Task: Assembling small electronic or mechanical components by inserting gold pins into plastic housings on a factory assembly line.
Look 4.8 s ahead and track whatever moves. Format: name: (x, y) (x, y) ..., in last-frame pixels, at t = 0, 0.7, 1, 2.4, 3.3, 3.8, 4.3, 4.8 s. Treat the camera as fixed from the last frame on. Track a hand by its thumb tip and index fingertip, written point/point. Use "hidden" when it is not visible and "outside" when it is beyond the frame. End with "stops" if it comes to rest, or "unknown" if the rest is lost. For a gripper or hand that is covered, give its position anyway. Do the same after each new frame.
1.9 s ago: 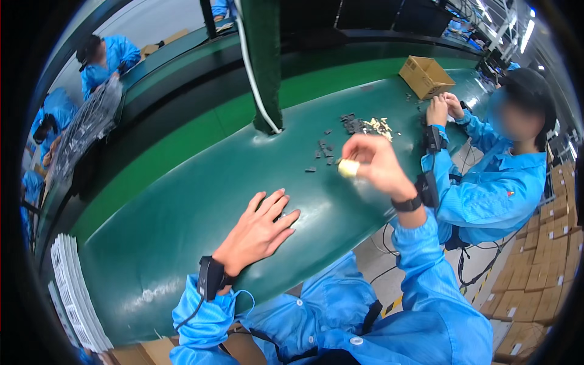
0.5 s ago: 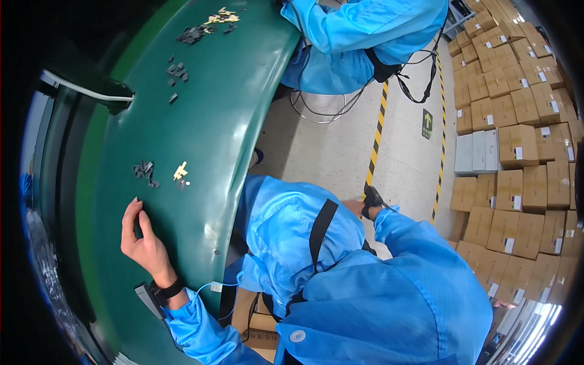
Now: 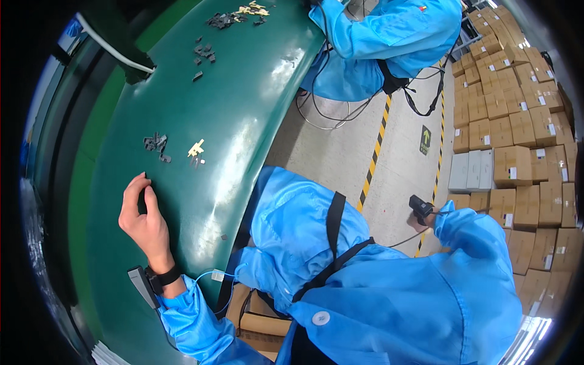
left hand: (145, 189)/(145, 180) (157, 184)/(154, 177) (150, 197)/(148, 191) (133, 197)/(132, 193) (132, 191)/(132, 188) (133, 184)/(133, 180) (132, 188)/(131, 184) (205, 100)/(220, 33)
right hand: (415, 226)/(413, 223) (360, 187)/(357, 190) (361, 146)/(355, 150) (457, 134)/(415, 114) (308, 221)/(303, 192) outside (232, 1)/outside (186, 81)/(177, 81)

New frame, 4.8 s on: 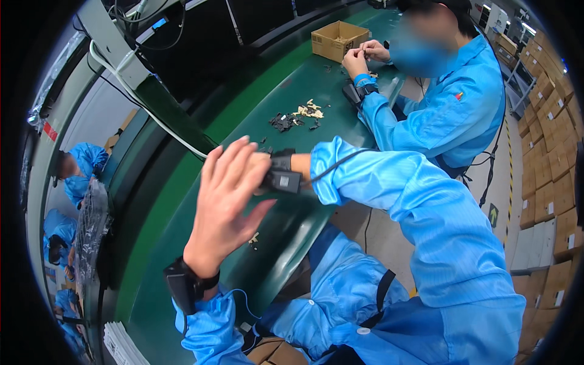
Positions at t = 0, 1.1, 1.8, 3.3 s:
left hand: (261, 202)/(266, 162) (229, 202)/(225, 198) (195, 245)/(197, 253) (234, 232)/(221, 218)
right hand: (254, 177)/(248, 174) (282, 107)/(280, 104) (308, 80)/(308, 76) (230, 203)/(230, 199)

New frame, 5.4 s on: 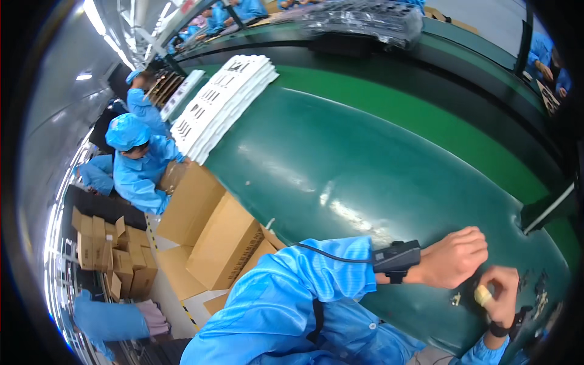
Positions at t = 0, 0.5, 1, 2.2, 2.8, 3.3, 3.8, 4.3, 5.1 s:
small gold and black contact strip: hidden (469, 270) (464, 261) hidden hidden (465, 256) stops
left hand: (473, 268)/(476, 259) (465, 268)/(465, 268) (459, 264)/(463, 259) (460, 255)/(465, 253) (452, 256)/(467, 250) (460, 254)/(465, 254) (461, 258)/(463, 257) (459, 253)/(461, 253) (461, 261)/(464, 259)
right hand: (477, 294)/(482, 290) (474, 276)/(474, 269) (463, 268)/(466, 258) (467, 265)/(467, 259) (467, 267)/(468, 259) (466, 268)/(467, 259) (467, 268)/(468, 259) (468, 270)/(468, 259) (471, 267)/(470, 264)

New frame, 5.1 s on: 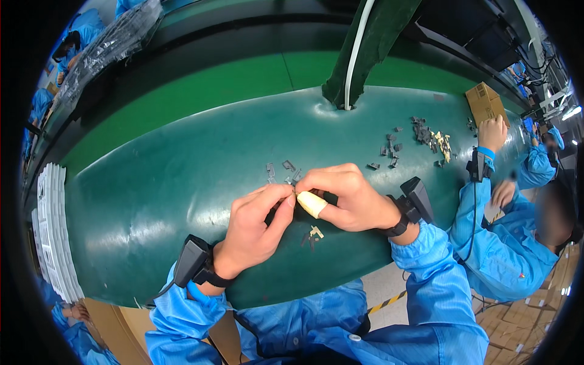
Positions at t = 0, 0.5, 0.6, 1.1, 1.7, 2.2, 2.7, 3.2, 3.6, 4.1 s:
small gold and black contact strip: (296, 193) (301, 202) (302, 202) (314, 170) (368, 113) (296, 207) (294, 198) (302, 195) (302, 198) (320, 144)
left hand: (291, 201)/(292, 197) (293, 206)/(301, 204) (291, 207)/(300, 207) (290, 224)/(278, 227) (272, 210)/(257, 222) (287, 204)/(291, 197) (288, 209)/(286, 207) (278, 215)/(288, 201) (288, 215)/(291, 205) (257, 193)/(269, 181)
right hand: (308, 197)/(304, 196) (309, 209)/(302, 208) (310, 209)/(303, 208) (325, 178)/(318, 180) (378, 126)/(368, 125) (305, 212)/(303, 216) (306, 202)/(305, 201) (314, 190)/(314, 207) (313, 200)/(311, 212) (331, 147)/(325, 152)

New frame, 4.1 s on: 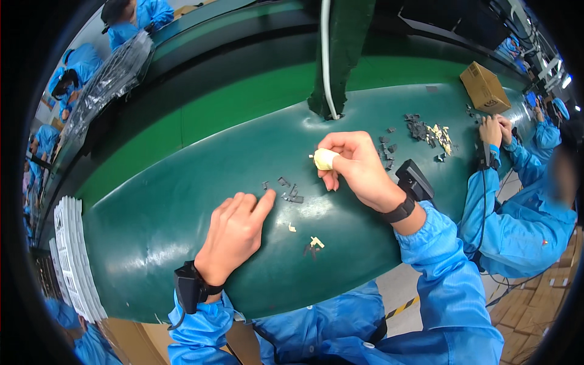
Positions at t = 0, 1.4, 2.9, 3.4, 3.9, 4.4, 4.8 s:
small gold and black contact strip: (311, 157) hidden (287, 212) (285, 211) (284, 211) stops
left hand: (258, 210)/(267, 198) (292, 235)/(284, 208) (280, 217)/(274, 203) (280, 217)/(273, 204) (279, 219)/(272, 204) (274, 217)/(272, 207) (275, 222)/(275, 212)
right hand: (322, 158)/(316, 164) (286, 218)/(286, 219) (298, 209)/(303, 215) (301, 209)/(305, 213) (299, 211)/(304, 214) (291, 222)/(287, 217) (293, 224)/(291, 223)

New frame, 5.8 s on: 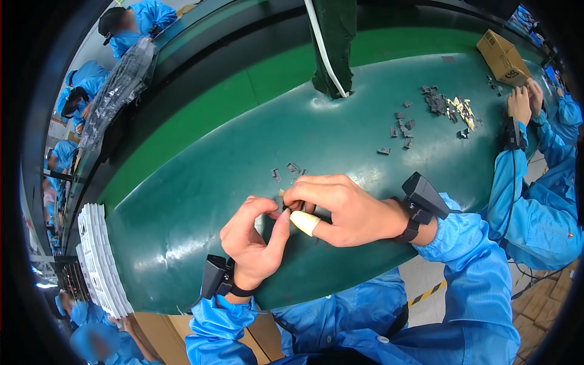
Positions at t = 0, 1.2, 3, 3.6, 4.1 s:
small gold and black contact strip: hidden (281, 205) (294, 207) (298, 214) (293, 212)
left hand: (284, 214)/(276, 204) (283, 207)/(287, 207) (286, 209)/(290, 205) (290, 214)/(296, 212) (288, 214)/(292, 212)
right hand: (300, 219)/(296, 209) (301, 209)/(300, 206) (308, 202)/(309, 209) (304, 212)/(305, 215) (305, 208)/(308, 219)

